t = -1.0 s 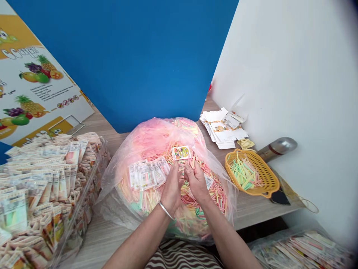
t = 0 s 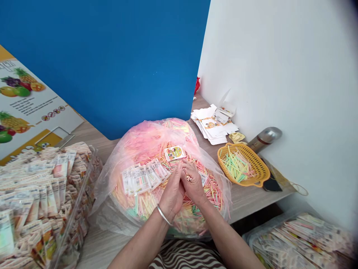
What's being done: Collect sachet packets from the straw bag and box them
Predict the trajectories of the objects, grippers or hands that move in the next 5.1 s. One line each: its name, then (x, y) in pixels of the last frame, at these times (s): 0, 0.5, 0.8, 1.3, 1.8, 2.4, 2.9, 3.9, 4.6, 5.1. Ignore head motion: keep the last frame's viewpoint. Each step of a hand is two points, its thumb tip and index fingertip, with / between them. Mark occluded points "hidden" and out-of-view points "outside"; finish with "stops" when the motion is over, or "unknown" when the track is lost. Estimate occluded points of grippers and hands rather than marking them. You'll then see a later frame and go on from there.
stack of empty sachets: (203, 179) (200, 182) (199, 184) (195, 188) stops
small bunch of pink straws: (189, 177) (199, 178) (202, 178) (206, 178) (210, 179) (212, 178) hidden hidden hidden hidden
clear printed sachet: hidden hidden hidden (196, 181) (199, 183) (199, 179) (198, 179) (175, 178) hidden hidden
left hand: (181, 165)/(187, 165) (182, 163)/(192, 167) (197, 180)/(193, 176) (190, 179)/(188, 179) (201, 180)/(196, 177) (200, 180)/(196, 180) (201, 182)/(192, 182) (171, 174)/(173, 179) (134, 178)/(125, 174) (135, 178)/(128, 171)
right hand: (180, 170)/(174, 167) (192, 168)/(186, 173) unknown

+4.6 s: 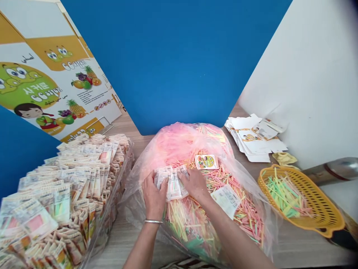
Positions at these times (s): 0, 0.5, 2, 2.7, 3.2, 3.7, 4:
bundle of filled sachets: (171, 182) (170, 182) (172, 192) (163, 187) (162, 184) (159, 188) (172, 192)
stack of empty sachets: (226, 200) (226, 200) (226, 200) (219, 197) (221, 193) (222, 191) (228, 197)
left hand: (166, 178)/(157, 171) (168, 178)/(160, 169) (175, 198)/(170, 187) (178, 194)/(174, 186) (177, 192)/(173, 183) (175, 197)/(171, 187) (178, 200)/(176, 192)

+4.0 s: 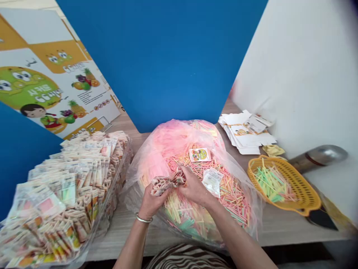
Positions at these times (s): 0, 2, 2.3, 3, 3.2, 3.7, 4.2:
bundle of filled sachets: (167, 182) outside hidden hidden hidden hidden hidden
stack of empty sachets: (212, 182) (212, 182) (212, 182) (212, 182) (213, 183) (194, 171) (198, 172)
left hand: (171, 187)/(169, 181) outside unknown
right hand: (181, 186)/(175, 168) (117, 236)/(124, 231) (120, 237)/(126, 233) (191, 179)/(189, 185) (229, 181)/(224, 184) (232, 184)/(226, 176) (228, 178)/(224, 178)

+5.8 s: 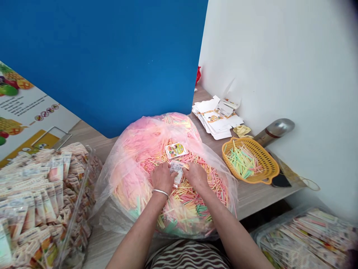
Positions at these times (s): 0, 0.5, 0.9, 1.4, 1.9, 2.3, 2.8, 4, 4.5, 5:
small bunch of orange straws: (203, 170) (202, 167) (192, 178) (185, 171) hidden hidden hidden hidden hidden hidden
clear printed sachet: (177, 170) (176, 173) (175, 173) (175, 171) (171, 171) (151, 159) stops
small bunch of yellow straws: hidden hidden hidden hidden hidden hidden hidden (198, 177) (207, 172) (191, 166)
left hand: (176, 172)/(171, 169) (178, 176)/(177, 175) (178, 178)/(174, 185) (183, 181)/(178, 183) (178, 176)/(186, 178) (148, 154)/(146, 154) (151, 157)/(145, 150) (196, 178)/(196, 180) (174, 172)/(169, 170) (177, 173)/(173, 172)
right hand: (184, 168)/(187, 171) (190, 166)/(191, 167) (184, 174)/(183, 179) (188, 154)/(176, 161) (171, 176)/(171, 165) (208, 175)/(201, 167) (207, 169)/(203, 167) (188, 172)/(179, 166) (199, 165)/(190, 165) (187, 169)/(188, 165)

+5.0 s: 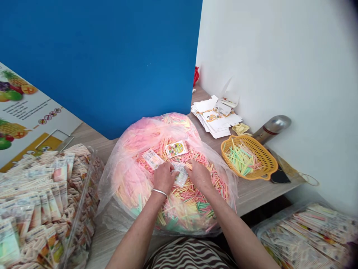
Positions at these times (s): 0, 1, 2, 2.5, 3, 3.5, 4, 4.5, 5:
small bunch of yellow straws: (191, 164) (202, 160) hidden hidden hidden hidden hidden hidden hidden
clear printed sachet: (180, 170) (178, 169) (172, 169) (153, 158) (155, 160) stops
small bunch of orange straws: hidden hidden hidden hidden hidden (207, 164) (210, 164) (218, 168) (221, 179)
left hand: (177, 172)/(173, 171) (187, 179)/(180, 181) (181, 171)/(181, 173) (153, 161)/(149, 151) (154, 161)/(146, 150) (183, 169)/(187, 166) (188, 174)/(190, 174) (183, 172)/(184, 174) (200, 168)/(204, 163)
right hand: (187, 167)/(188, 164) (200, 149)/(186, 153) (188, 168)/(185, 171) (205, 173)/(199, 169) (206, 170)/(202, 168) (205, 166)/(204, 172) (209, 166)/(212, 173) (211, 166)/(206, 170) (213, 171)/(207, 179)

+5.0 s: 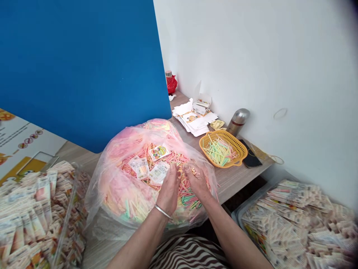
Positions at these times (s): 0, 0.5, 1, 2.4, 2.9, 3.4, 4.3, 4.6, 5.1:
small bunch of orange straws: (194, 172) (188, 168) (180, 166) hidden hidden hidden hidden hidden hidden
clear printed sachet: hidden hidden (162, 172) (154, 174) (138, 166) (141, 169) stops
small bunch of yellow straws: hidden hidden hidden hidden hidden hidden (179, 173) (185, 168) (179, 169)
left hand: (173, 164)/(180, 161) (168, 169)/(169, 167) (157, 169)/(156, 174) (147, 172)/(154, 172) (136, 165)/(136, 163) (137, 166)/(132, 159) (159, 166)/(173, 166) (162, 178)/(161, 171) (162, 176)/(161, 173)
right hand: (186, 165)/(183, 174) (180, 164)/(174, 168) (170, 164)/(170, 165) (171, 163)/(168, 160) (191, 175)/(186, 168) (191, 170)/(187, 167) (171, 167)/(166, 169) (176, 164)/(173, 167) (172, 167)/(171, 170)

